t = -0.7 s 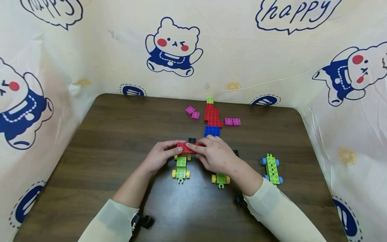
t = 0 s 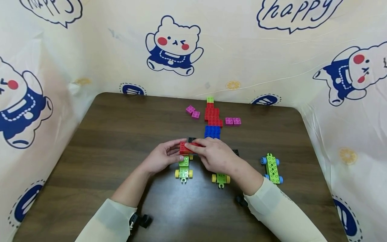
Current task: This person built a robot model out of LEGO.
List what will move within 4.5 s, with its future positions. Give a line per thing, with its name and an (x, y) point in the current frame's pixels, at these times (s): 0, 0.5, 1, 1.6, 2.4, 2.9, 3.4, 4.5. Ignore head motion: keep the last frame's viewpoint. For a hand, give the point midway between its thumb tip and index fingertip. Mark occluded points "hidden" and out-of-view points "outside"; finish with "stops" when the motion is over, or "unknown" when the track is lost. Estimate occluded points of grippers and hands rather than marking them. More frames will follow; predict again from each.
long red LEGO plate: (197, 148) (197, 149) (198, 149) (201, 149) (207, 151) (202, 150) stops
green LEGO car base with yellow wheels: (221, 177) (221, 177) (221, 177) (221, 177) (222, 172) (215, 173) stops
left hand: (179, 148) (179, 150) (180, 146) (181, 145) (199, 152) (198, 151) (199, 154) (192, 151)
right hand: (184, 151) (185, 152) (185, 152) (204, 145) (216, 157) (209, 158) (207, 153) (206, 155)

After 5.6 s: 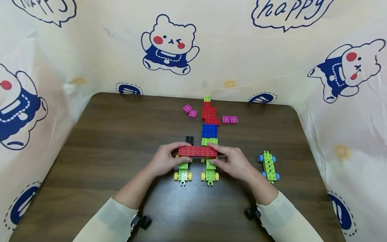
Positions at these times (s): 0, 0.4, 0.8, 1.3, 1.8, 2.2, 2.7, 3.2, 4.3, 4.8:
long red LEGO plate: (198, 152) (198, 153) (200, 154) (201, 155) (201, 154) (201, 154) (202, 154) (205, 154) stops
green LEGO car base with yellow wheels: (183, 171) (183, 171) (185, 172) (186, 172) (186, 173) (186, 173) (186, 173) (189, 173) stops
green LEGO car base with yellow wheels: (210, 171) (210, 172) (211, 173) (213, 174) (213, 173) (213, 174) (213, 174) (217, 174) stops
lime green square LEGO brick: (213, 141) (213, 141) (213, 141) (213, 142) (215, 145) (215, 145) (217, 142) (218, 139) (213, 151) (212, 152)
left hand: (185, 153) (185, 154) (187, 155) (188, 156) (188, 156) (188, 156) (188, 156) (191, 155) stops
right hand: (203, 153) (213, 150) (211, 143) (208, 143) (209, 146) (208, 147) (209, 142) (210, 140) (205, 153) (204, 155)

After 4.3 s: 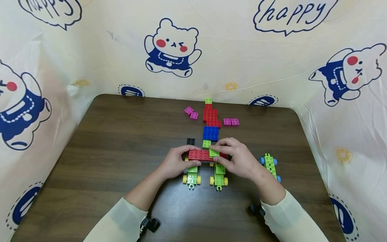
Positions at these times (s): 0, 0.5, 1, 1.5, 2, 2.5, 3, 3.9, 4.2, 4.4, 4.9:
right hand: (206, 155) (205, 156) (205, 157) (208, 154) (209, 139) (202, 141) (202, 147) (206, 146) (206, 142) (206, 140) (198, 146)

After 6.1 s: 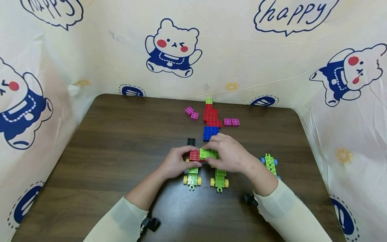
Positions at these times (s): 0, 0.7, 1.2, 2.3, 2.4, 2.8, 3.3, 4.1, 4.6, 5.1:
right hand: (198, 155) (198, 157) (208, 152) (226, 154) (226, 154) (226, 154) (227, 152) (226, 154) (222, 158) (221, 159)

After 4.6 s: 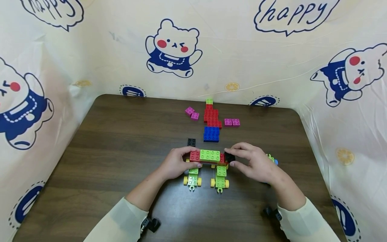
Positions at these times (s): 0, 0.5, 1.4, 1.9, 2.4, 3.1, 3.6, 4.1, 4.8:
left hand: (194, 159) (195, 159) (195, 159) (192, 158) (183, 145) (186, 143) (185, 145) (182, 146) (180, 147)

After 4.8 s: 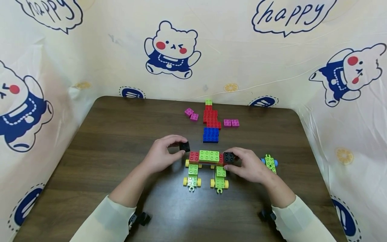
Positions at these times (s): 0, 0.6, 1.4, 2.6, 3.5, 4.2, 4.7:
black square LEGO brick: (184, 146) (189, 155) (189, 156) (189, 154) (189, 154) (190, 153) (190, 150)
blue rectangular LEGO brick: (211, 138) (211, 138) (211, 138) (211, 138) (210, 139) (216, 143) (221, 135)
left hand: (179, 148) (185, 155) (186, 157) (186, 153) (186, 158) (187, 157) (188, 154)
right hand: (218, 162) (218, 162) (218, 162) (222, 149) (207, 142) (211, 144) (217, 137)

